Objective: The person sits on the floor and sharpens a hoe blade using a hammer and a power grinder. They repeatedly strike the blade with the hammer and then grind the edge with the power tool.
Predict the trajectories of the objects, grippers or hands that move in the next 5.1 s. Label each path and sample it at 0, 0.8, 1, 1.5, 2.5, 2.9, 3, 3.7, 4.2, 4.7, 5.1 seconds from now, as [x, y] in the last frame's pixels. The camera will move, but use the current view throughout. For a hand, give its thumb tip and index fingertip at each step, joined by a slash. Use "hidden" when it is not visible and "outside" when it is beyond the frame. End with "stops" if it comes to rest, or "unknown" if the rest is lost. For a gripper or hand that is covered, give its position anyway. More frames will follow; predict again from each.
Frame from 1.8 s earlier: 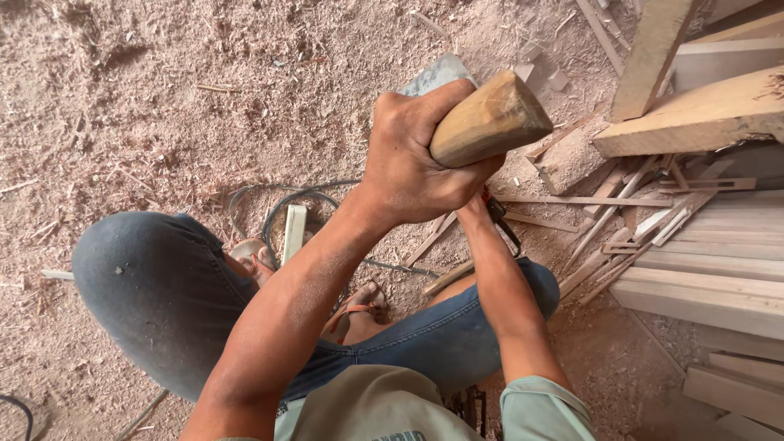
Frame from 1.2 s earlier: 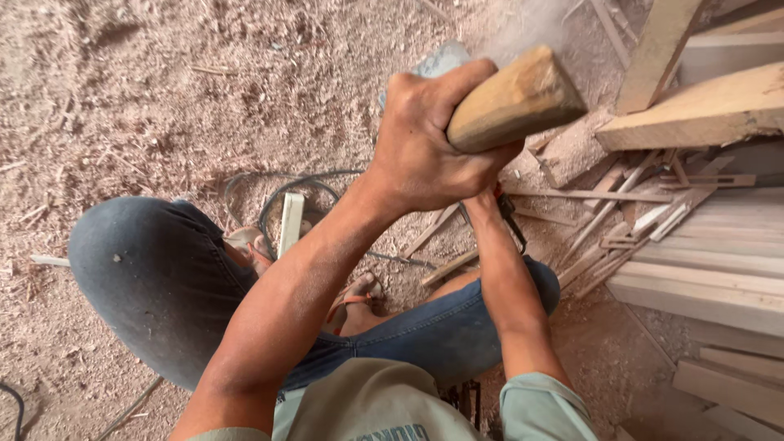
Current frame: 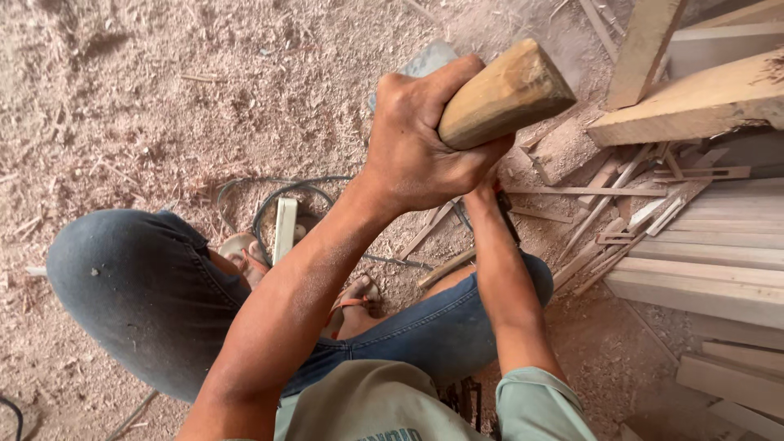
hoe with wooden handle: [484, 103] [482, 103] [475, 103] [484, 100] [472, 103] [464, 101] [466, 104] [485, 107] stops
red angle grinder: [501, 196] hidden hidden hidden [494, 197] [514, 186] [515, 187] [525, 189] [520, 182] [511, 188] [519, 177]
left hand: [507, 126]/[484, 117] [508, 122]/[488, 110] [510, 115]/[488, 103] [507, 119]/[487, 112] [512, 115]/[492, 108] [524, 114]/[504, 109] [521, 116]/[505, 109] [528, 120]/[506, 107] [527, 115]/[510, 97] [530, 118]/[509, 102] [535, 117]/[511, 105]

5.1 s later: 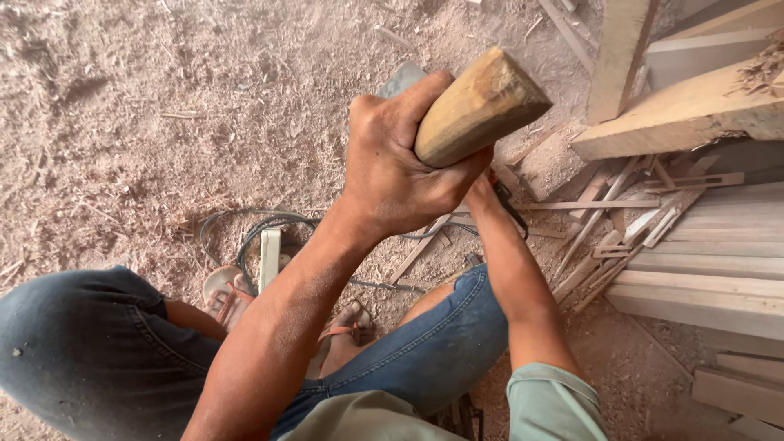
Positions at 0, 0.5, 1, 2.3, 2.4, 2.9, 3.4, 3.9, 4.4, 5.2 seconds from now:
hoe with wooden handle: [463, 116] [467, 108] [452, 111] [453, 77] [441, 83] [412, 124] stops
red angle grinder: [500, 190] [499, 180] [484, 198] [475, 187] [482, 197] [494, 204] [467, 197] [478, 231] [474, 190] [433, 198]
left hand: [493, 135]/[467, 124] [485, 132]/[472, 121] [481, 129]/[467, 120] [509, 122]/[479, 89] [491, 145]/[457, 97] [437, 262]/[432, 258] [412, 237]/[406, 242] [419, 250]/[411, 243] [437, 230]/[433, 215] [406, 232]/[400, 206]
right hand: [427, 122]/[440, 84] [429, 121]/[433, 89] [418, 137]/[439, 92] [501, 145]/[505, 149] [514, 157]/[506, 161] [536, 170]/[525, 175] [517, 150]/[511, 150] [365, 234]/[333, 231] [516, 217]/[512, 204] [495, 381]/[522, 391]

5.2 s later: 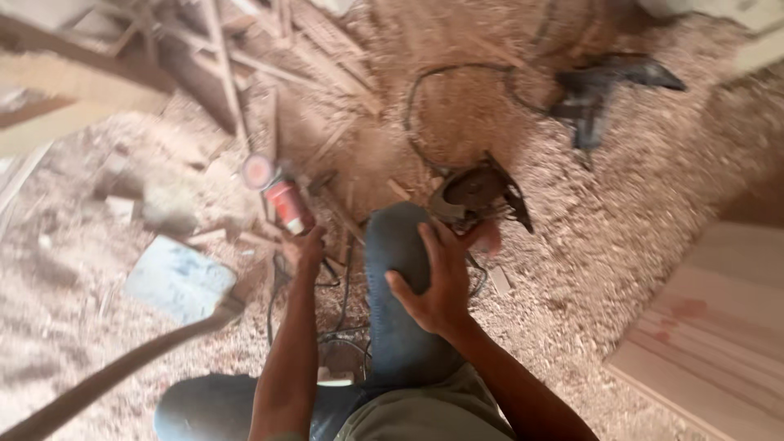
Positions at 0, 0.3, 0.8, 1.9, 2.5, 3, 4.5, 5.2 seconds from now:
hoe with wooden handle: [165, 341] [165, 341] [165, 341] [150, 334] [144, 371] [115, 410] outside [107, 433]
red angle grinder: [283, 200] [300, 168] [307, 165] [290, 184] stops
hammer with wooden handle: [348, 220] [348, 220] [348, 220] [372, 173] [189, 317] [158, 313] [247, 299] [158, 361]
left hand: [321, 227]/[300, 225] [335, 196]/[302, 197] [335, 199]/[301, 195] [179, 292]/[187, 290] [119, 362]/[136, 373] [107, 376]/[125, 388] [109, 399]/[105, 407] [116, 383]/[127, 391]
right hand: [390, 273]/[423, 225] [402, 268]/[434, 220] [364, 216]/[370, 208] [364, 199]/[367, 196] [222, 355]/[192, 340] [178, 354]/[144, 332] [250, 308]/[242, 298] [189, 370]/[167, 340]

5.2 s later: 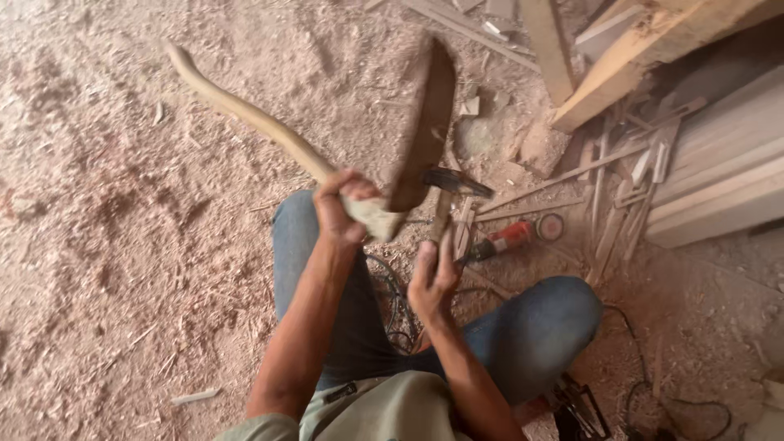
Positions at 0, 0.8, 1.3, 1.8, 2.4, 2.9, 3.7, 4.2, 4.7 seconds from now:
hoe with wooden handle: [343, 190] [348, 181] [343, 174] [362, 185] [349, 189] [351, 191] [357, 190] [346, 179] [368, 201]
hammer with wooden handle: [442, 217] [428, 219] [481, 233] [437, 217] [440, 211] [505, 260] [462, 260] [591, 281] [476, 252]
left hand: [349, 168]/[339, 178] [345, 172]/[357, 166] [341, 173]/[350, 161] [353, 172]/[356, 175] [354, 168]/[342, 183] [351, 167]/[339, 182] [393, 192]/[377, 190] [373, 178]/[362, 177] [373, 180]/[362, 193]
right hand: [451, 248]/[466, 219] [439, 259]/[443, 234] [469, 257]/[486, 228] [430, 248]/[449, 220] [442, 252]/[460, 224] [456, 261]/[453, 251] [455, 261]/[453, 252] [538, 303]/[559, 286] [471, 269]/[479, 247]

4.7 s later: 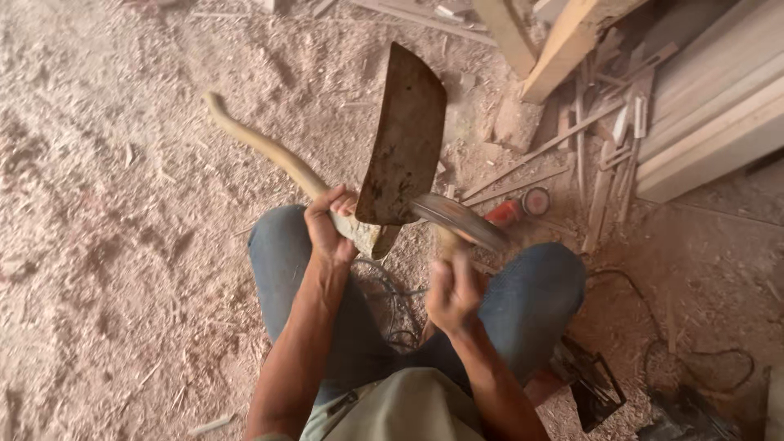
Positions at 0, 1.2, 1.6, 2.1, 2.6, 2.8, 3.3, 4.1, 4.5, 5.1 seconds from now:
hoe with wooden handle: [337, 208] [315, 193] [296, 185] [274, 189] [295, 209] [294, 213] [282, 252] [271, 238] [263, 213] [263, 226]
hammer with wooden handle: [448, 243] [412, 219] [427, 198] [440, 221] [465, 249] [460, 249] [447, 256] [418, 274] [419, 268] [422, 267]
left hand: [338, 187]/[329, 201] [308, 187]/[317, 180] [291, 210]/[297, 179] [304, 195]/[295, 188] [349, 205]/[326, 204] [349, 209]/[326, 208] [331, 234]/[315, 236] [321, 220]/[302, 219] [306, 204]/[283, 197] [312, 217]/[289, 212]
right hand: [446, 261]/[451, 237] [429, 248]/[429, 222] [438, 223]/[445, 192] [433, 246]/[444, 216] [456, 269]/[457, 254] [450, 271]/[453, 253] [432, 275]/[432, 264] [414, 278]/[418, 282] [416, 274]/[417, 278] [416, 272]/[416, 275]

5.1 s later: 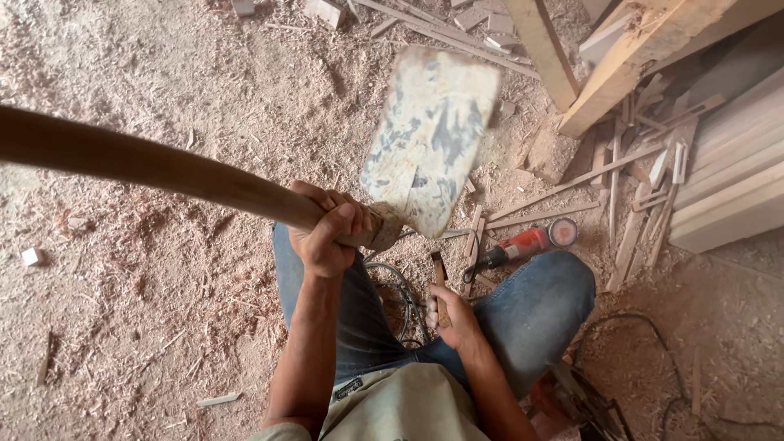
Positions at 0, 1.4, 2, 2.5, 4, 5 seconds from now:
hoe with wooden handle: [300, 211] [309, 207] [302, 202] [297, 201] [301, 198] [299, 194]
hammer with wooden handle: [440, 282] [420, 225] [414, 218] [428, 209] [402, 217] [407, 216]
left hand: [345, 209]/[326, 201] [280, 193]/[274, 202] [255, 193]/[247, 203] [254, 186]/[249, 199] [244, 161]/[257, 175] [243, 157]/[262, 172]
right hand: [433, 286]/[432, 289] [426, 240]/[426, 251] [418, 233]/[422, 239] [417, 225]/[427, 235] [410, 223]/[421, 227] [411, 227]/[422, 228]

